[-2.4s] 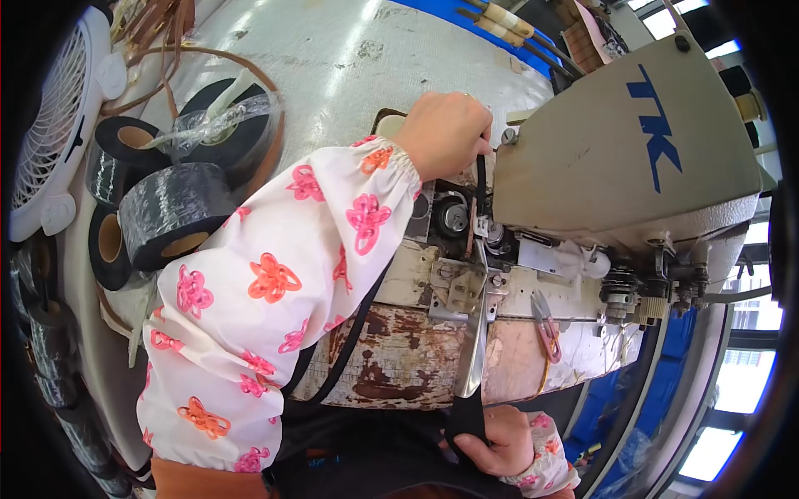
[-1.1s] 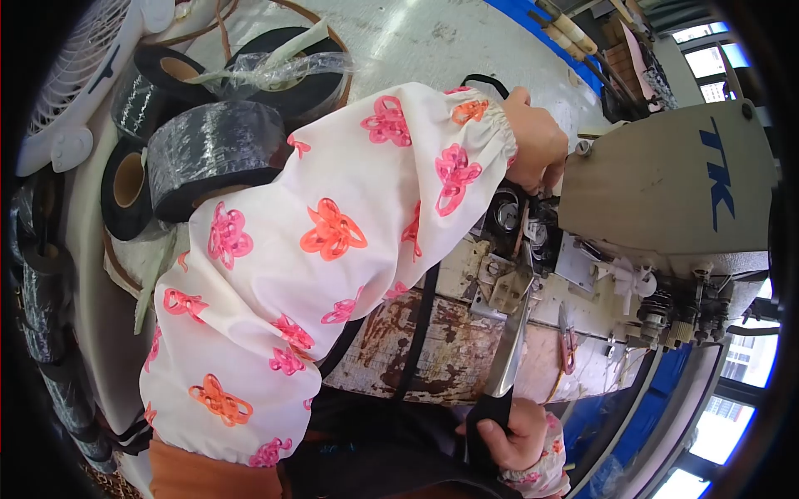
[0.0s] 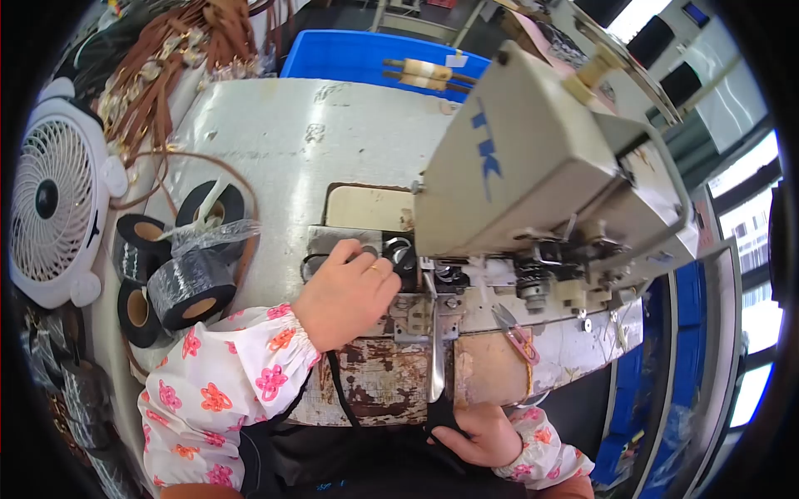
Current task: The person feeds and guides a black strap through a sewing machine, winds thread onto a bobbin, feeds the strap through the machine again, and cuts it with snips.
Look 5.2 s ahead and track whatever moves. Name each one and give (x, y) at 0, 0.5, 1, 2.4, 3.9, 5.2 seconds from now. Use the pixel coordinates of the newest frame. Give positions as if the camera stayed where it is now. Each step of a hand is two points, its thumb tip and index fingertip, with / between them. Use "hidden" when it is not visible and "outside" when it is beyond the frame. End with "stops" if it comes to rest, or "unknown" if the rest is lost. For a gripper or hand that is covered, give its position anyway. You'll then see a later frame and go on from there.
black strap: (439, 412) (411, 265) (403, 270) (405, 268) (405, 265) (369, 341)
small cream tension knob: (597, 297) (562, 291) (568, 290) hidden (574, 284) (607, 303)
left hand: (377, 296)/(388, 284) (385, 287)/(386, 286) (382, 288)/(385, 285) (385, 289)/(388, 284) (386, 288)/(382, 282) (418, 171)/(420, 166)
right hand: (432, 437)/(446, 436) (577, 297)/(541, 315) (586, 289)/(575, 319) (548, 287)/(577, 299) (596, 281)/(564, 321) (425, 467)/(467, 467)

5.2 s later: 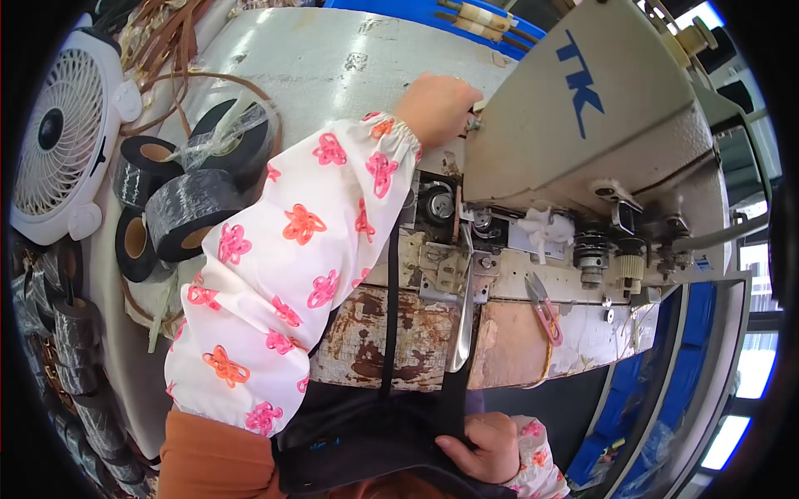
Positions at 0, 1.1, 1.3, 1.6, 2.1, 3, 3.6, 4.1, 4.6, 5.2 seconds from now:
black strap: (392, 293) (440, 139) (432, 149) (446, 193) (451, 169) (434, 158) (424, 240) (426, 243) (428, 248) (432, 256)
left hand: (468, 114)/(470, 110) (453, 46)/(453, 41) (460, 72)/(476, 59) (450, 168)/(468, 167) (449, 146)/(453, 143) (407, 118)/(415, 100) (362, 321)/(365, 311) (365, 321)/(358, 318) (357, 339)/(366, 327) (355, 360)/(345, 358)
right hand: (429, 444)/(474, 449) (436, 409)/(444, 410) (434, 407)/(442, 408) (438, 411)/(440, 420) (445, 415)/(440, 423) (445, 408)/(440, 412) (439, 414)/(437, 411) (442, 426)/(466, 434) (437, 418)/(467, 429) (442, 409)/(450, 416)

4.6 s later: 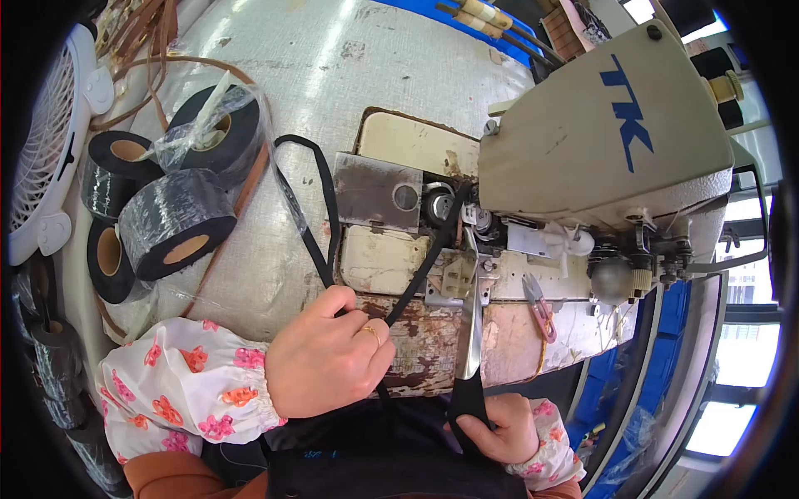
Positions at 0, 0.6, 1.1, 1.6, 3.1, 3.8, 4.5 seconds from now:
black strap: (433, 253) (438, 262) (464, 396) (452, 233) (460, 240) stops
left hand: (367, 353)/(377, 341) (366, 374)/(356, 374) (411, 323)/(417, 262) (409, 277)/(428, 254) (426, 282)/(435, 273) stops
right hand: (448, 422)/(477, 430) (452, 413)/(460, 419) (461, 407)/(457, 413) (547, 355)/(530, 364) (647, 288)/(632, 332) (619, 264)/(645, 287) (644, 282)/(611, 292)

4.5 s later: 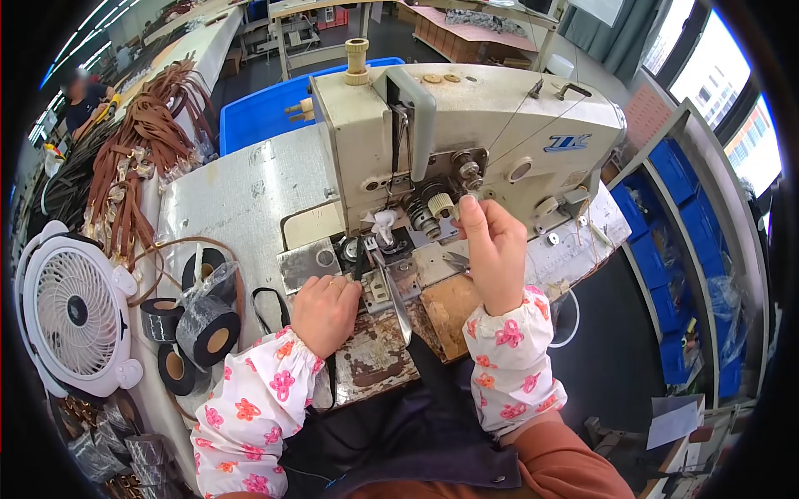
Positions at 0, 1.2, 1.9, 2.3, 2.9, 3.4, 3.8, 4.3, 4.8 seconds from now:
black strap: (358, 264) (314, 306) (317, 268) (327, 286) (350, 258) (347, 264) (355, 273) (356, 275) (354, 280)
left hand: (352, 296)/(354, 293) (299, 236)/(300, 229) (291, 316)/(293, 296) (304, 350)/(296, 342) (346, 303)/(346, 275) (347, 314)/(345, 287) (347, 340)/(345, 313) (347, 345)/(343, 329) (357, 331)/(341, 333)
right hand: (465, 199)/(464, 224) (431, 391)/(448, 386) (428, 373)/(456, 376) (425, 359)/(438, 370) (421, 369)/(431, 377) (415, 367)/(429, 374) (424, 356)/(431, 367) (423, 358)/(434, 346) (449, 241)/(430, 242)

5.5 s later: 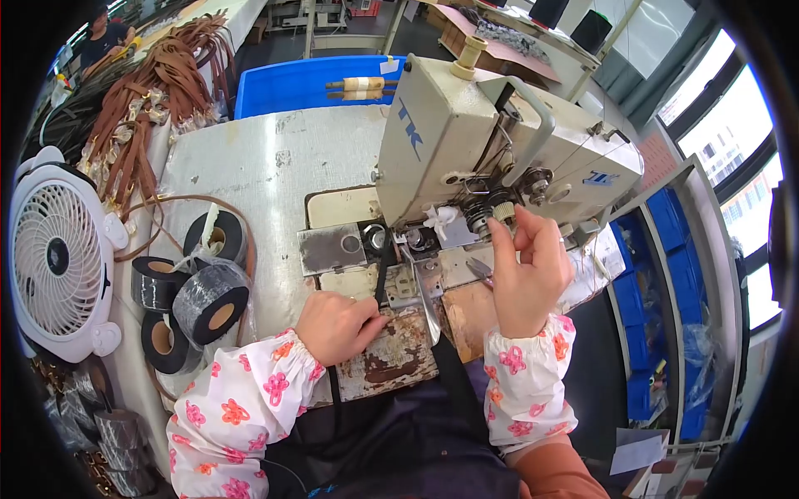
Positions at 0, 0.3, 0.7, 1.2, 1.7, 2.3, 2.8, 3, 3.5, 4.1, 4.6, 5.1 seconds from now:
black strap: (381, 277) (382, 277) (382, 274) (385, 271) (358, 268) (357, 267) (357, 264) (354, 264) (343, 267) (350, 266) (388, 249) (386, 253)
left hand: (382, 322)/(365, 323) (383, 320)/(366, 322) (382, 320)/(366, 323) (383, 321)/(368, 322) (361, 285)/(359, 260) (348, 146)/(349, 155) (327, 123)/(333, 145) (319, 118)/(327, 140) (296, 125)/(306, 127) (329, 352)/(316, 334) (369, 302)/(374, 269) (374, 309)/(369, 289)
right hand: (495, 227)/(516, 220) (492, 214)/(513, 225) (490, 215)/(515, 221) (489, 216)/(515, 218) (453, 377)/(459, 359) (462, 408)/(487, 397) (453, 391)/(477, 386) (452, 390)/(479, 387) (449, 374)/(475, 377) (458, 385)/(457, 388) (462, 380)/(460, 387) (457, 394)/(455, 393)

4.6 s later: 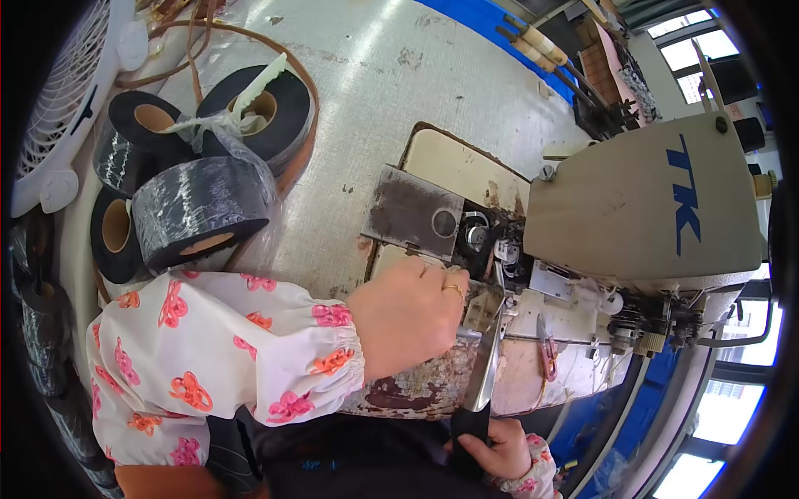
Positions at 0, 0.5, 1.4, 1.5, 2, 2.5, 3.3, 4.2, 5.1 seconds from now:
black strap: (481, 256) (476, 259) (480, 267) (484, 267) (482, 284) (375, 360) (398, 388) (413, 398) (412, 393)
metal bobbin: hidden hidden hidden hidden hidden (591, 352) (591, 352) (603, 355) (648, 363)
left hand: (428, 315)/(460, 279) (428, 326)/(438, 298) (432, 317)/(452, 296) (439, 313)/(461, 297) (445, 311)/(465, 307) (418, 277)/(424, 257) (443, 290)/(456, 268) (445, 292)/(456, 274) (439, 291)/(450, 272)
right hand: (461, 436)/(454, 440) (451, 452)/(449, 448) (651, 340)/(636, 371) (651, 341)/(642, 375) (648, 344)/(616, 376) (650, 343)/(646, 339) (648, 358)/(652, 357) (601, 365)/(609, 355) (649, 368)/(652, 358)

